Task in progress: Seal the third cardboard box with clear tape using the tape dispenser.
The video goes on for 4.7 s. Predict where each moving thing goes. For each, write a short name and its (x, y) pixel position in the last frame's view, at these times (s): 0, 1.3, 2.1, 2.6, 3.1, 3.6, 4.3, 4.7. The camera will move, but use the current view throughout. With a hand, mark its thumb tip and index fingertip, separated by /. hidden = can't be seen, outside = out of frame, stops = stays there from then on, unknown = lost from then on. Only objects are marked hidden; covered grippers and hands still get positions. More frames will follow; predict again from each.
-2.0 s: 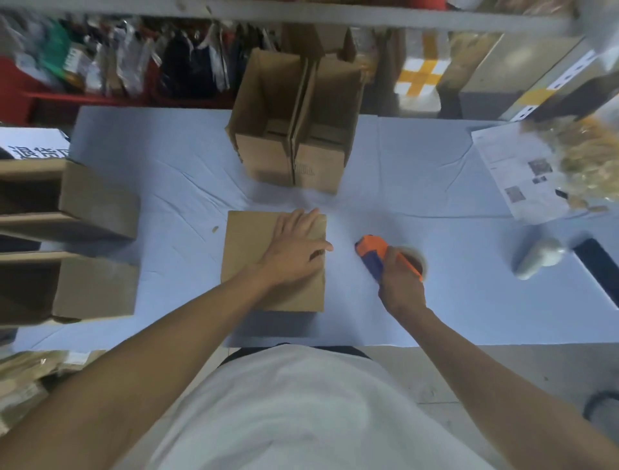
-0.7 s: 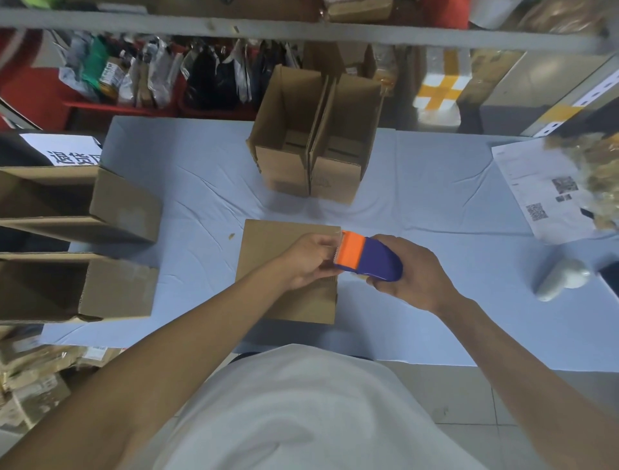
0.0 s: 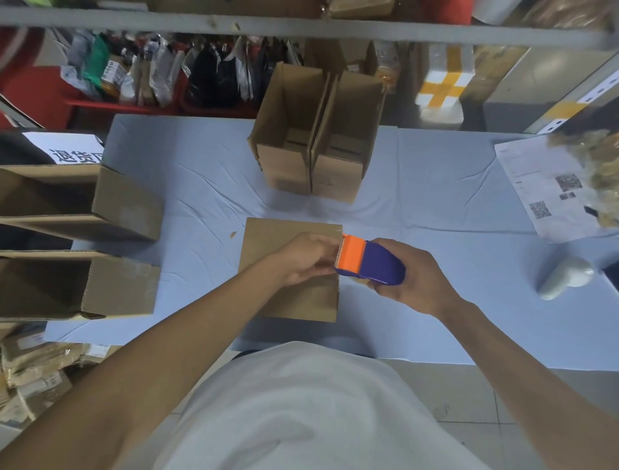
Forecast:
brown cardboard box with clear tape: (290, 269) (290, 269) (286, 270) (284, 287) (282, 289) (282, 289) (283, 287) (290, 275)
orange and blue tape dispenser: (370, 261) (386, 252) (391, 270) (382, 272) (370, 298) (381, 319) (378, 333) (379, 324)
left hand: (341, 253)/(350, 251) (307, 238)/(296, 246) (327, 258)/(343, 246) (343, 251)/(346, 260) (328, 282)/(331, 287) (309, 289)/(304, 291) (323, 299)/(325, 296) (330, 280)/(346, 268)
right hand: (365, 287)/(366, 248) (384, 270)/(389, 246) (375, 273)/(395, 264) (376, 295)/(384, 264) (362, 321)/(373, 289) (379, 340)/(385, 311) (362, 330)/(387, 325) (368, 339)/(388, 315)

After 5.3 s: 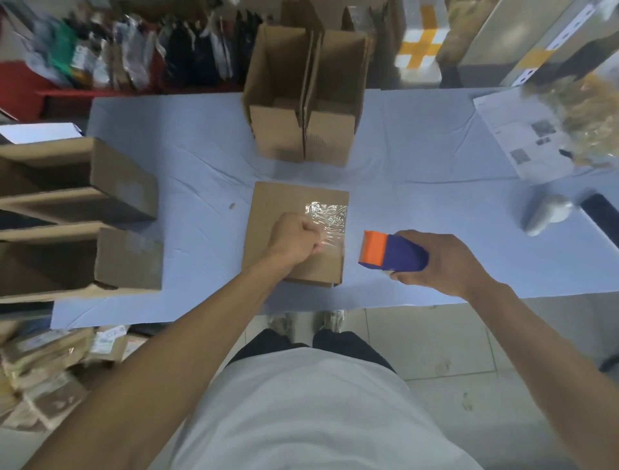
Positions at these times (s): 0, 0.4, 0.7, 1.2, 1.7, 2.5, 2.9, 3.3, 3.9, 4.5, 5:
brown cardboard box with clear tape: (296, 233) (296, 233) (296, 233) (296, 233) (300, 226) (286, 223) (258, 208) (259, 209) (263, 214) (271, 215) (281, 236)
orange and blue tape dispenser: (394, 253) (397, 252) (400, 241) (396, 228) (377, 229) (384, 205) (388, 210) stops
left hand: (319, 237)/(321, 243) (312, 236)/(315, 248) (310, 226)/(314, 236) (308, 222)/(308, 238) (343, 228)/(345, 221) (326, 245)/(339, 231) (288, 248)/(282, 237) (291, 239)/(278, 223) (279, 258)/(279, 252) (283, 231)/(273, 234) (285, 211)/(274, 210)
right hand: (392, 277)/(391, 245) (397, 272)/(394, 245) (397, 262)/(396, 234) (395, 247)/(394, 221) (380, 246)/(379, 226) (374, 226)/(375, 203) (299, 233)/(283, 206) (300, 231)/(281, 208) (303, 236)/(288, 224) (308, 214)/(297, 206) (291, 205)/(287, 196)

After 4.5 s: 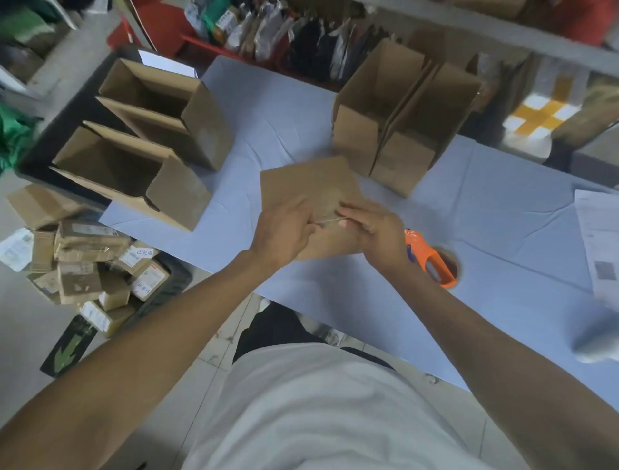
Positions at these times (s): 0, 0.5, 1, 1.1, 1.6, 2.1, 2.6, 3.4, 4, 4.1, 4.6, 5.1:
brown cardboard box with clear tape: (311, 208) (312, 231) (311, 203) (308, 202) (330, 240) (338, 259) (323, 271) (312, 250) (309, 220) stops
orange and blue tape dispenser: (428, 259) (428, 259) (428, 259) (428, 259) (428, 259) (428, 259) (428, 259) (428, 259) (412, 239) (409, 234) (394, 229) (394, 223)
left hand: (315, 227)/(304, 225) (325, 209)/(316, 204) (330, 231)/(327, 167) (328, 219)/(322, 157) (307, 209)/(304, 187) (335, 241)/(337, 201) (337, 232)/(329, 218) (351, 246)/(339, 205) (338, 240)/(356, 210) (345, 223)/(356, 210) (370, 213)/(376, 219) (372, 208)/(373, 209)
right hand: (345, 222)/(340, 211) (334, 206)/(334, 196) (340, 166)/(350, 154) (361, 165)/(360, 160) (357, 243)/(390, 215) (360, 228)/(369, 228) (344, 229)/(348, 221) (360, 223)/(356, 228) (424, 258)/(427, 230) (399, 253)/(419, 229) (388, 258)/(401, 231) (383, 252)/(397, 220)

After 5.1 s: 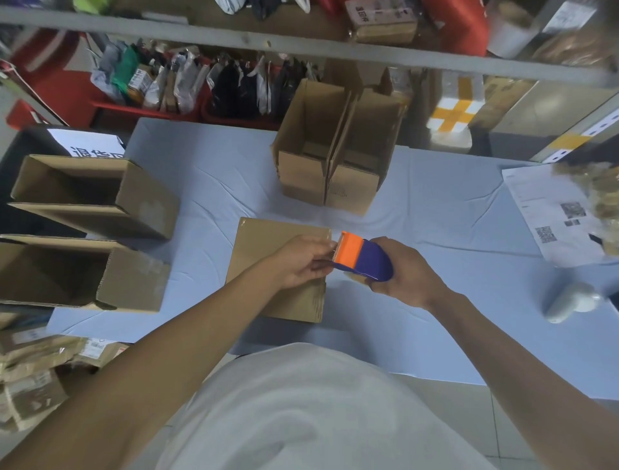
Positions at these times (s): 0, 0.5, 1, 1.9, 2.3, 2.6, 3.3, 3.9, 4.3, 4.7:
orange and blue tape dispenser: (363, 259) (364, 265) (362, 274) (369, 273) (368, 273) (364, 269) (382, 270) (366, 265) (371, 278) (379, 279)
left hand: (337, 245)/(339, 246) (342, 268)/(348, 261) (322, 267)/(335, 274) (326, 261)/(326, 263) (320, 264)/(324, 261) (313, 267)/(312, 257) (316, 260)/(305, 256) (336, 248)/(325, 248) (332, 262)/(325, 260) (338, 261)/(340, 266)
right hand: (360, 285)/(364, 250) (362, 292)/(362, 254) (361, 301)/(358, 262) (369, 297)/(370, 269) (373, 298)/(372, 271) (368, 292)/(371, 269) (396, 293)/(389, 272) (383, 285)/(380, 264) (369, 289)/(372, 272) (389, 305)/(381, 278)

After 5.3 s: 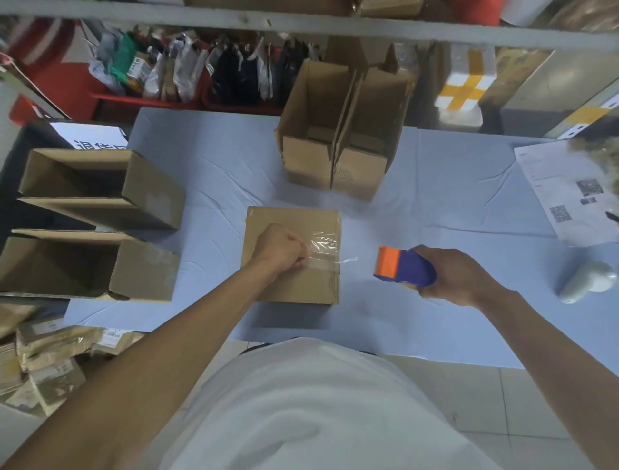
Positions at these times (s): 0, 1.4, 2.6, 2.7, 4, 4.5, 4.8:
brown cardboard box with clear tape: (292, 255) (286, 256) (280, 331) (282, 327) (278, 287) (275, 265) (274, 224)
orange and blue tape dispenser: (405, 267) (391, 241) (390, 257) stops
left hand: (302, 254)/(305, 257) (329, 271)/(332, 271) (268, 289)/(270, 294) (275, 293)/(276, 292) (266, 251)/(262, 251) (255, 240)/(247, 204) (234, 218)/(197, 215)
right hand: (421, 291)/(409, 265) (393, 250)/(393, 227) (272, 295)/(280, 298) (275, 300)/(280, 295) (273, 247)/(276, 253) (281, 287)/(269, 221) (302, 223)/(308, 184)

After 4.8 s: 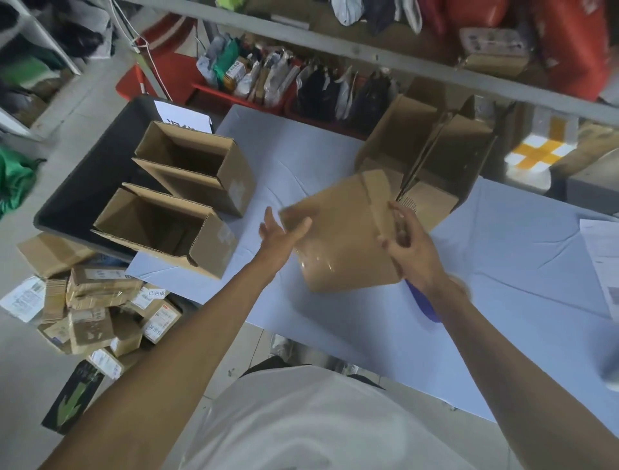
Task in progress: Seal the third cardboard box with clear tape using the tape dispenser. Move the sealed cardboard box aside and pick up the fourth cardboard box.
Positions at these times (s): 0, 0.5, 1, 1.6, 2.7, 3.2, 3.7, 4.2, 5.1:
brown cardboard box with clear tape: (343, 233) (312, 130) (283, 90) (267, 109) (270, 115) stops
open brown cardboard box: (395, 141) (395, 141) (395, 141) (395, 141) (381, 237) (363, 232) (355, 238) (353, 273) (343, 272)
left hand: (312, 218)/(273, 208) (278, 119)/(260, 93) (250, 79)/(233, 48) (273, 105)/(267, 63) (391, 233)/(400, 193) (375, 209)/(391, 183) (374, 245)/(382, 177) (357, 260)/(348, 214) (369, 286)/(360, 245)
right hand: (375, 238)/(386, 204) (352, 135)/(374, 89) (307, 96)/(321, 81) (325, 134)/(341, 110) (379, 245)/(443, 218) (390, 248)/(421, 225) (396, 227)/(397, 219) (356, 298)/(392, 252) (370, 279)/(397, 265)

